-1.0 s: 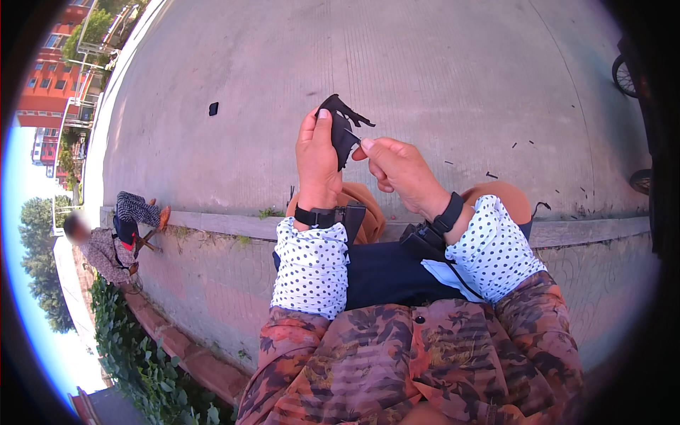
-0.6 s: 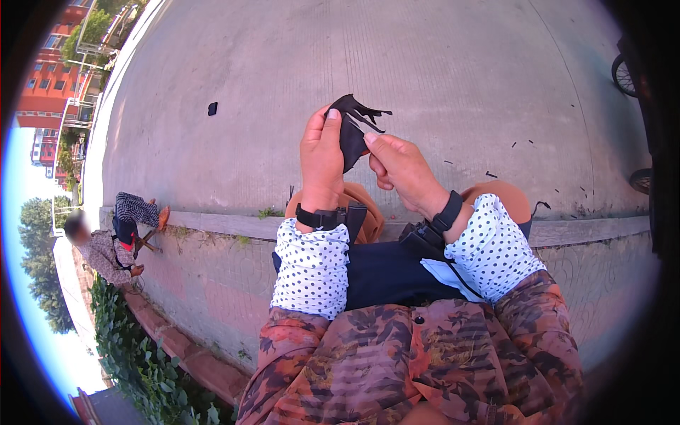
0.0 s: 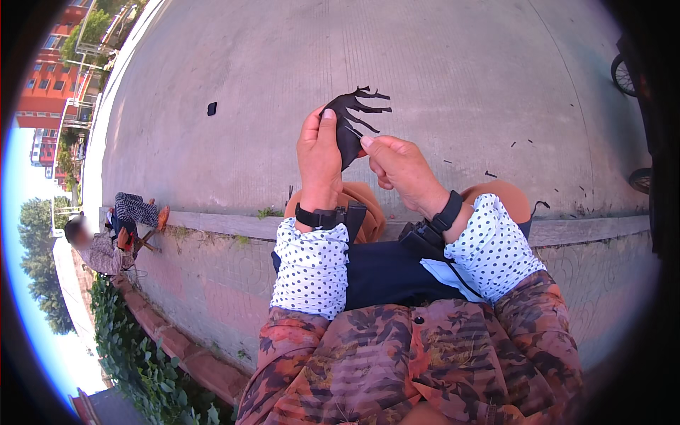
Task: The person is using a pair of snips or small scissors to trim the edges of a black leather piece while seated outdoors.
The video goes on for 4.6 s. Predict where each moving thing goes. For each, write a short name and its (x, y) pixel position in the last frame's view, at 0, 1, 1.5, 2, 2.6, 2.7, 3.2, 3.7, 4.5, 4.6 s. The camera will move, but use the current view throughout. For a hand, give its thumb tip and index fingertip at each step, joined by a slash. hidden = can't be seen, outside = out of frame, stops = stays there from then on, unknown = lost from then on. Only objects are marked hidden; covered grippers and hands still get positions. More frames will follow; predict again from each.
left hand: (326, 111)/(335, 106) (331, 113)/(340, 107) (337, 114)/(347, 109) (335, 114)/(345, 109) (333, 114)/(342, 109) (332, 113)/(341, 109) (339, 115)/(350, 110) (334, 115)/(349, 118) (332, 115)/(354, 115) (333, 115)/(354, 115)

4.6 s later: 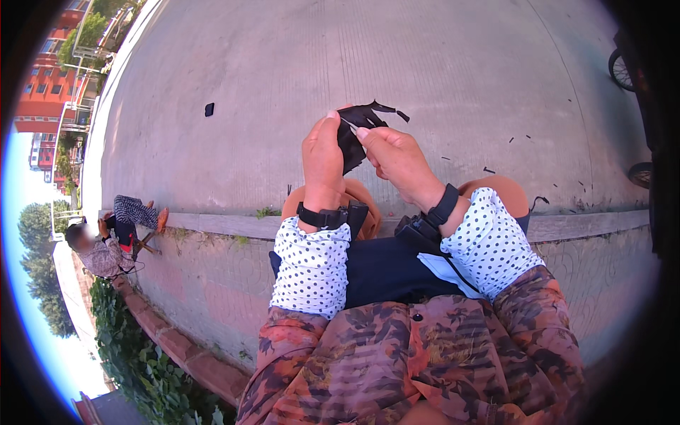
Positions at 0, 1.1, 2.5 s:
black leather piece: (352, 136) (365, 140) (388, 140)
small metal scissors: (355, 129) (393, 96) (424, 83)
left hand: (332, 112)/(353, 113) (357, 122)/(367, 126) (364, 127)/(375, 129)
right hand: (364, 130)/(360, 148) (383, 110)/(383, 106) (415, 95)/(413, 102)

